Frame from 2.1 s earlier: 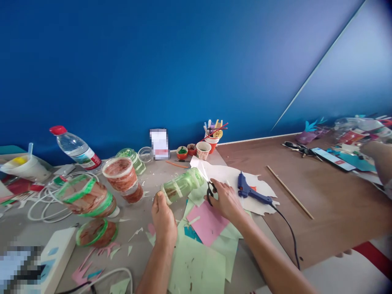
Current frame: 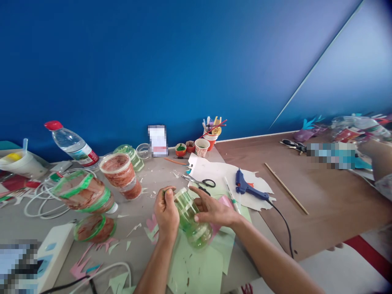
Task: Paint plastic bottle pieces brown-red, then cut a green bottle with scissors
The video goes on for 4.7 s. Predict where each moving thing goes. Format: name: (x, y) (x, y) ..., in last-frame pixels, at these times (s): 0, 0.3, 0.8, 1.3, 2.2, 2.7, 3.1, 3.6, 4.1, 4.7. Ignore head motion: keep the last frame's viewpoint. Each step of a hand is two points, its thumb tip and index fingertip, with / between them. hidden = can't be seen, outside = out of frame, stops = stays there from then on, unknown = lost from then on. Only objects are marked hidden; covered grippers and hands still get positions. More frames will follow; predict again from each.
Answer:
green plastic bottle piece: (192, 218) (194, 198) (189, 187) (196, 187) (199, 194) (190, 196) (181, 199) (200, 202) (205, 200) (194, 191)
pale strip of tape: hidden hidden hidden hidden (213, 185) (215, 181) (212, 179) (231, 192) hidden hidden
left hand: (168, 188)/(173, 189) (168, 186)/(168, 178) (198, 195)/(191, 185) (202, 201)/(192, 182) (192, 194)/(200, 193) (181, 195)/(198, 197) (173, 196)/(192, 195) (179, 193)/(205, 200) (188, 192)/(207, 200) (200, 198)/(192, 185)
right hand: (193, 220)/(187, 187) (201, 198)/(194, 179) (204, 186)/(202, 179) (206, 185)/(208, 182) (218, 184)/(221, 192) (225, 179)/(229, 186) (220, 170)/(217, 180) (233, 177)/(216, 170) (213, 191)/(214, 195) (205, 189)/(208, 194)

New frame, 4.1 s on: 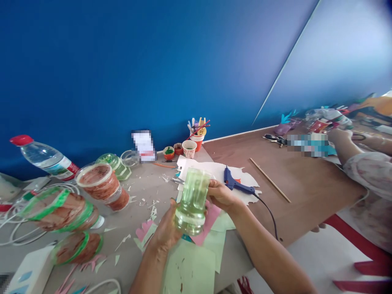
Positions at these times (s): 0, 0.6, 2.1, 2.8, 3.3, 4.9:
green plastic bottle piece: (193, 202) (182, 194) (161, 200) (167, 189) (165, 188) (188, 198)
pale strip of tape: hidden hidden (214, 152) (185, 222) stops
left hand: (174, 197)/(196, 202) (188, 201)/(180, 188) (148, 202)/(166, 190) (157, 197)/(166, 182) (155, 196)/(165, 182) (175, 202)/(186, 197)
right hand: (199, 193)/(201, 196) (193, 191)/(196, 196) (223, 165)/(224, 167) (206, 178)/(208, 185) (211, 181)/(205, 174) (217, 174)/(192, 172)

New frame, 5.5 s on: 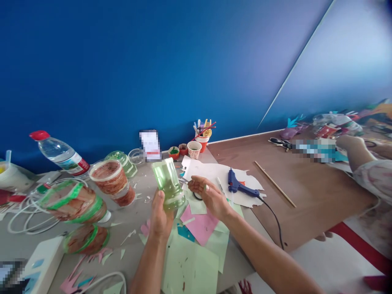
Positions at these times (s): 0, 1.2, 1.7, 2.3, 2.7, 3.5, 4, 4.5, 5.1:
green plastic bottle piece: (168, 185) (182, 190) (187, 193) (176, 188) (178, 189) (180, 191) (178, 191) (174, 190) (174, 190)
black-handled scissors: (193, 188) (193, 188) (193, 188) (193, 188) (197, 188) (196, 180) (197, 187) (192, 194) (192, 193)
left hand: (163, 189)/(170, 183) (183, 192)/(183, 184) (190, 195)/(187, 186) (179, 190)/(176, 188) (181, 190)/(178, 188) (183, 192)/(182, 186) (181, 190)/(179, 186) (179, 191)/(174, 189) (179, 192)/(173, 190)
right hand: (206, 186)/(193, 178) (208, 176)/(202, 175) (200, 189)/(192, 183) (203, 187)/(199, 184) (200, 192)/(197, 185) (206, 187)/(198, 183) (210, 194)/(194, 184) (204, 197)/(191, 199) (203, 197)/(192, 198)

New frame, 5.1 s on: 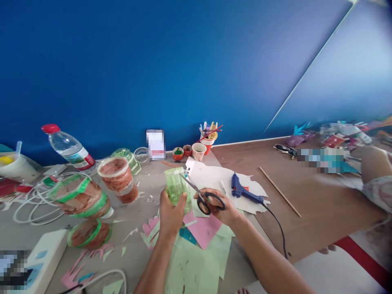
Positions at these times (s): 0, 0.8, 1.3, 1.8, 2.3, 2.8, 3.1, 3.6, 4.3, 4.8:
green plastic bottle piece: (178, 190) (180, 190) (181, 191) (191, 194) (183, 190) (183, 190) (183, 190) (186, 190) (189, 192) (192, 191)
black-handled scissors: (201, 195) (201, 196) (197, 196) (203, 187) (202, 186) (202, 193) (202, 193) (202, 195) (204, 187) (204, 187)
left hand: (183, 192)/(177, 190) (185, 196)/(179, 191) (186, 200)/(180, 193) (195, 202)/(185, 193) (187, 194)/(181, 187) (188, 194)/(180, 186) (186, 194)/(180, 184) (192, 196)/(185, 186) (193, 196)/(189, 189) (194, 201)/(184, 187)
right hand: (209, 200)/(196, 200) (208, 200)/(197, 200) (201, 205)/(193, 199) (207, 196)/(198, 191) (204, 195)/(202, 182) (207, 195)/(206, 197) (207, 195)/(207, 195) (206, 195)/(205, 197) (204, 188)/(202, 186) (208, 186)/(203, 184)

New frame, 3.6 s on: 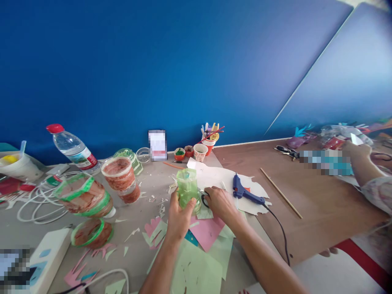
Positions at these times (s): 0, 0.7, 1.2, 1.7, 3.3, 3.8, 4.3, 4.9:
green plastic bottle piece: (188, 190) (191, 192) (194, 192) (199, 194) (197, 193) (206, 203) (213, 232) (206, 204)
black-handled scissors: (203, 195) (207, 187) stops
pale strip of tape: hidden hidden hidden hidden hidden (217, 176) (224, 170) (232, 163)
left hand: (194, 196)/(187, 186) (195, 197)/(191, 189) (196, 202)/(186, 187) (201, 205)/(190, 192) (201, 203)/(189, 193) (202, 202)/(205, 196) (198, 224)/(219, 223) (206, 217)/(200, 201)
right hand: (207, 196)/(207, 198) (206, 188)/(203, 187) (210, 186)/(205, 185) (212, 186)/(206, 186) (212, 183)/(208, 185) (218, 173)/(224, 176) unknown

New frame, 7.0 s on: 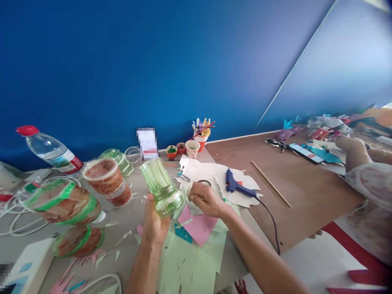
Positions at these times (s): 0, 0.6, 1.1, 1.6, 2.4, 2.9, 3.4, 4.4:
green plastic bottle piece: (162, 189) (166, 189) (161, 186) (159, 184) (156, 180) (171, 191) (201, 228) (205, 221)
left hand: (150, 192)/(163, 183) (152, 192)/(172, 186) (157, 187)/(159, 186) unknown
right hand: (193, 195)/(193, 206) (190, 203)/(190, 208) (197, 186)/(191, 185) (189, 193)/(183, 188) (187, 198)/(180, 180) (192, 189)/(189, 173) (191, 200)/(195, 199) (197, 183)/(195, 182)

